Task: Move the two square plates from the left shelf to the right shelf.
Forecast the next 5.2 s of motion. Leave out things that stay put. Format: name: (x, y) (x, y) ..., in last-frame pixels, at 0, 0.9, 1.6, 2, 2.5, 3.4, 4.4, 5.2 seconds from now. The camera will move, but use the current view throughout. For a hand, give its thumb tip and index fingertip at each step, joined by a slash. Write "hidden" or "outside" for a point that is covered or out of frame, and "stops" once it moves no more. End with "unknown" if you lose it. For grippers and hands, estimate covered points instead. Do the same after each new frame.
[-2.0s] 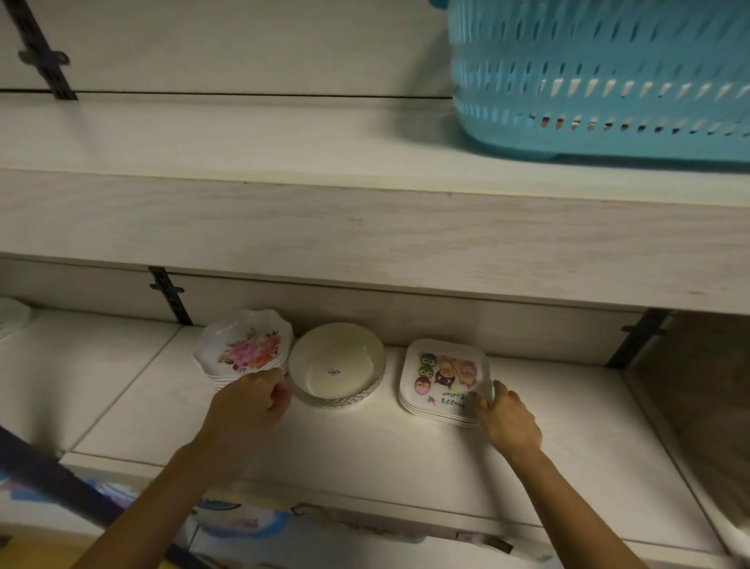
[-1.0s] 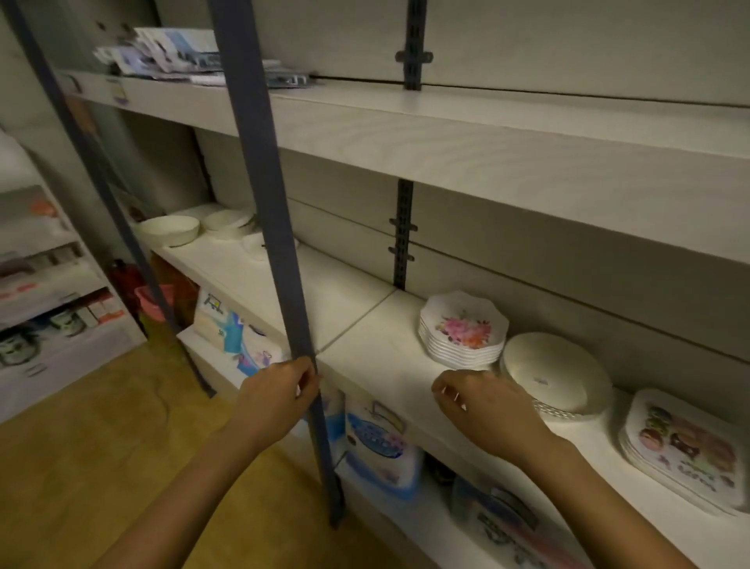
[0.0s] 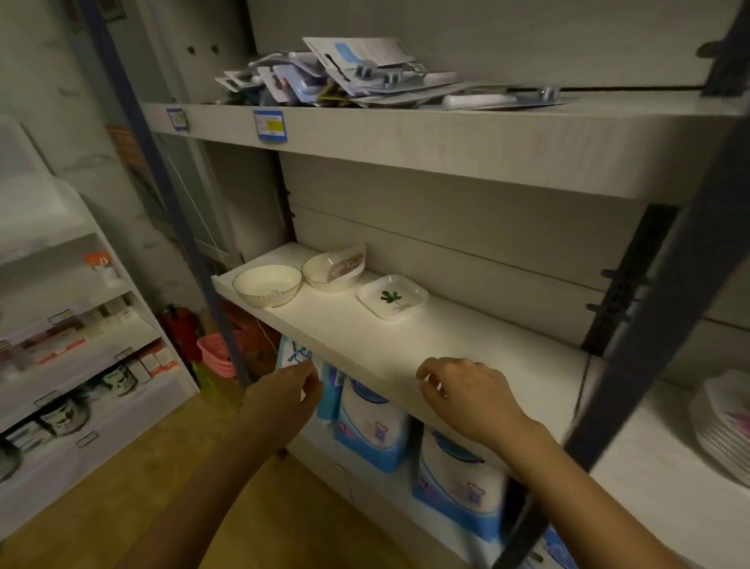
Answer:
square plate with green leaf: (391, 297) (391, 297) (389, 296) (394, 295) (394, 301) (393, 317) outside outside
square plate with pink cartoon animals: (345, 265) (345, 265) (345, 265) (342, 267) (352, 281) (350, 281) (490, 494) outside
left hand: (322, 377)/(317, 380) (297, 267)/(287, 270) (286, 257)/(282, 262) (303, 258)/(307, 262) (323, 280)/(325, 279) (315, 255)/(317, 257) (434, 424)/(448, 437) (746, 523)/outside
right hand: (419, 372)/(413, 371) (385, 304)/(393, 308) (398, 313)/(410, 316) (400, 319)/(411, 319) (401, 322)/(416, 320) (401, 340)/(415, 341) outside unknown

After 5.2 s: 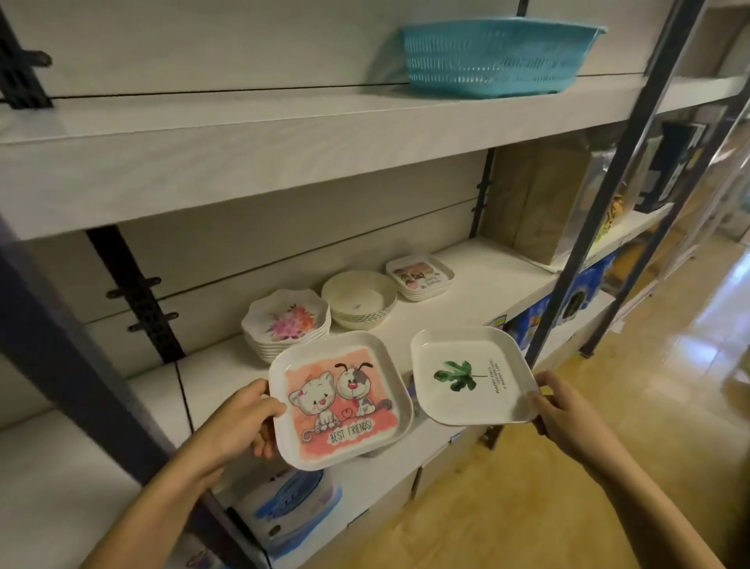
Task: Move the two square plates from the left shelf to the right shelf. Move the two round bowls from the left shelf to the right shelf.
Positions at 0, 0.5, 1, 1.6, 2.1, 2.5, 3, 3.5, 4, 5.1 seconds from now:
square plate with green leaf: (472, 375) (462, 291) (434, 260) (423, 269) hidden hidden hidden hidden hidden hidden
square plate with pink cartoon animals: (340, 399) (378, 322) (393, 288) (396, 279) (423, 261) (427, 263) (422, 271) stops
left hand: (280, 407)/(293, 399) (339, 331)/(349, 319) (367, 303)/(371, 299) (368, 289)/(373, 294) (399, 261)/(399, 271) (403, 259)/(404, 271) (408, 268)/(404, 281) (383, 332)/(377, 346) outside outside
right hand: (526, 391)/(518, 389) (498, 288)/(493, 289) (463, 252)/(461, 255) (447, 265)/(453, 268) (495, 261)/(491, 265) (508, 261)/(507, 264) (493, 266)/(491, 268) (441, 292)/(438, 300) (329, 427)/(325, 437) outside

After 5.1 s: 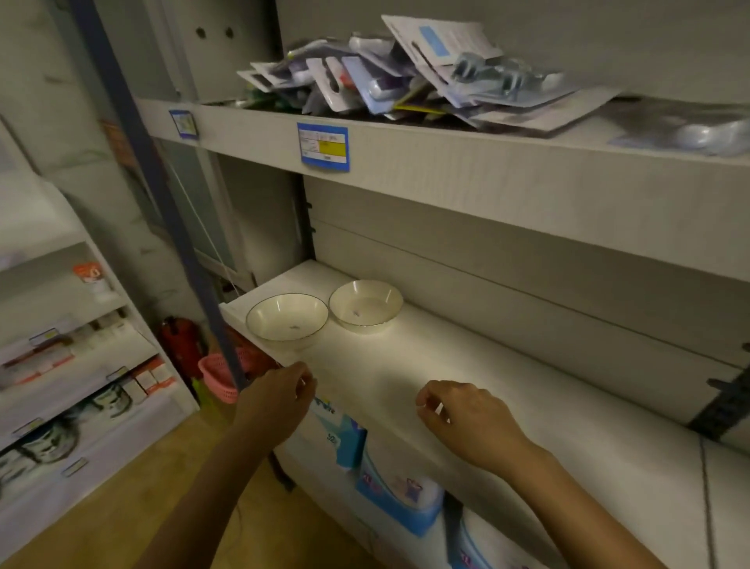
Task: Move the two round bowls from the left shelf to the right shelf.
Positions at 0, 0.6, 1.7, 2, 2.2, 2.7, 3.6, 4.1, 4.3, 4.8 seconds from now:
cream round bowl with dark rim: (287, 319) (287, 319) (278, 306) (288, 293) (317, 291) (390, 344) outside outside outside outside
cream round bowl with dark rim: (366, 305) (366, 305) (361, 303) (367, 304) (389, 317) (466, 457) hidden hidden hidden hidden
left hand: (314, 375)/(313, 379) (269, 300)/(259, 291) (245, 302)/(248, 296) (258, 288)/(264, 280) (287, 284)/(293, 277) (357, 319)/(364, 313) outside outside outside outside
right hand: (417, 399)/(412, 399) (379, 337)/(384, 338) (369, 321)/(381, 328) (384, 328)/(392, 331) (413, 339)/(423, 344) (510, 532)/(513, 526) unknown

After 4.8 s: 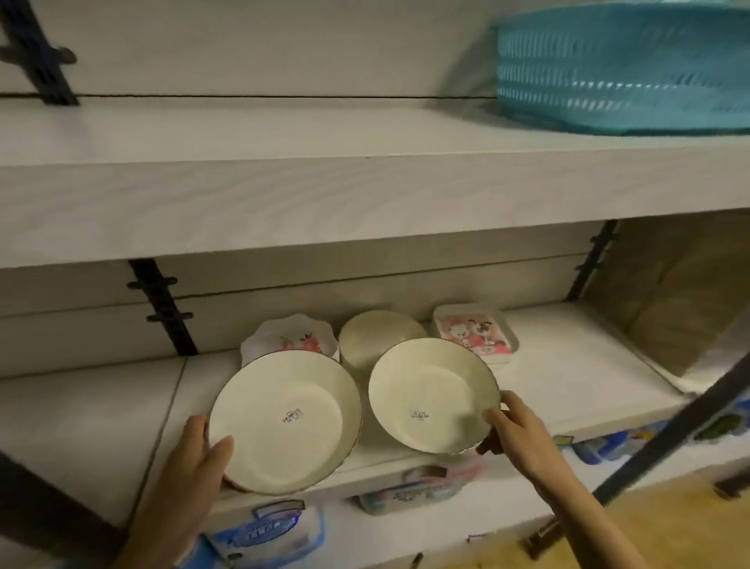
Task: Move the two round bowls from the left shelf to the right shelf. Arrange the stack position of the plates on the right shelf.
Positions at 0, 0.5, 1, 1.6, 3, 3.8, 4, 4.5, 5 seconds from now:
cream round bowl with dark rim: (285, 420) (273, 406) (296, 381) (388, 328) (385, 338) stops
cream round bowl with dark rim: (434, 395) (388, 335) (389, 340) hidden hidden hidden hidden hidden hidden
stack of flower-shaped plates: (291, 338) (291, 338) (291, 338) (291, 338) (293, 357) (288, 379) (289, 390) (325, 402) (403, 409)
left hand: (233, 433)/(232, 421) (225, 436)/(216, 426) (252, 407)/(245, 399) (363, 337)/(348, 334) (248, 352)/(244, 368) (242, 398)/(252, 374) (242, 410)/(252, 384) (280, 427)/(284, 402) (364, 429)/(365, 412)
right hand: (488, 409)/(479, 398) (427, 341)/(427, 354) (425, 340)/(439, 342) (495, 361)/(496, 369) (317, 357)/(324, 360) (296, 396)/(322, 379) (303, 411)/(312, 384) (351, 417)/(355, 386) (442, 432)/(434, 398)

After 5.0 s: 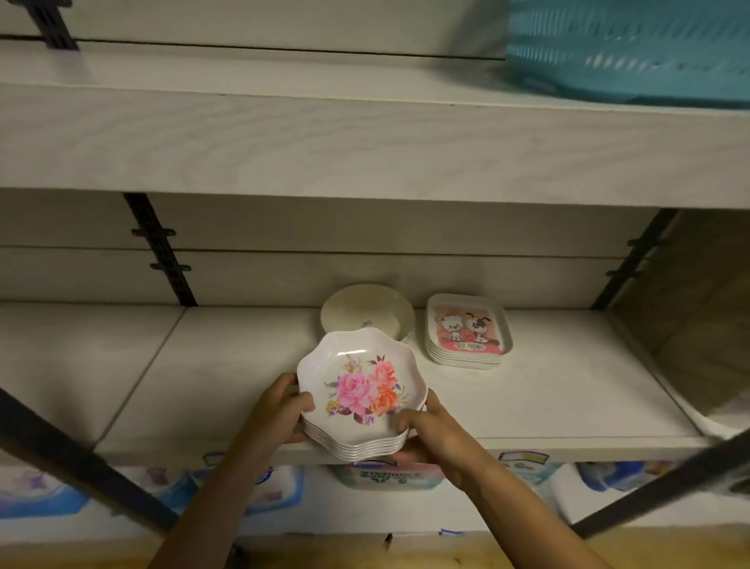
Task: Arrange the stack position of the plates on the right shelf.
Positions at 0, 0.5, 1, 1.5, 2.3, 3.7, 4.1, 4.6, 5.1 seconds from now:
cream round bowl with dark rim: (367, 313) (367, 313) (367, 313) (367, 313) (367, 313) (263, 356) (247, 371) (239, 373) (231, 374)
stack of flower-shaped plates: (362, 391) (509, 393) (587, 377) (578, 369) stops
stack of cream round bowls: (367, 316) (367, 316) (367, 316) (367, 316) (367, 316) (264, 364) (248, 379) (241, 379) (231, 379)
left hand: (310, 402)/(317, 387) (449, 397)/(457, 379) (540, 380)/(539, 379) (549, 376)/(548, 381) (330, 325)/(323, 339) (204, 372)/(221, 358) (183, 388)/(200, 375) (200, 361)/(194, 334) (348, 350)/(350, 339)
right hand: (388, 421)/(390, 385) (529, 428)/(522, 395) (605, 403)/(597, 383) (602, 386)/(600, 377) (430, 332)/(428, 322) (292, 379)/(303, 369) (277, 396)/(290, 384) (329, 376)/(335, 374) (481, 366)/(476, 356)

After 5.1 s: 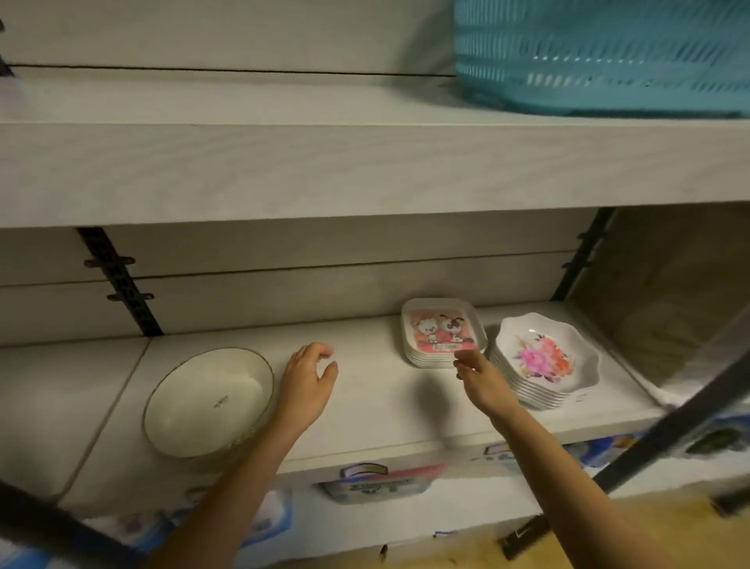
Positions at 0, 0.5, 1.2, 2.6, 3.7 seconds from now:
square plate with pink cartoon animals: (443, 328) (443, 326) (403, 356) (370, 386) (384, 388)
stack of flower-shaped plates: (545, 358) (545, 358) (545, 358) (545, 357) (470, 367)
stack of square plates: (443, 334) (443, 331) (403, 360) (370, 390) (386, 393)
left hand: (330, 364)/(331, 353) (422, 334)/(419, 344) (371, 379)/(375, 372) (391, 368)/(383, 342) (473, 383)/(460, 363)
right hand: (460, 365)/(454, 356) (476, 340)/(469, 337) (437, 361)/(433, 349) (512, 348)/(505, 321) (533, 373)/(528, 364)

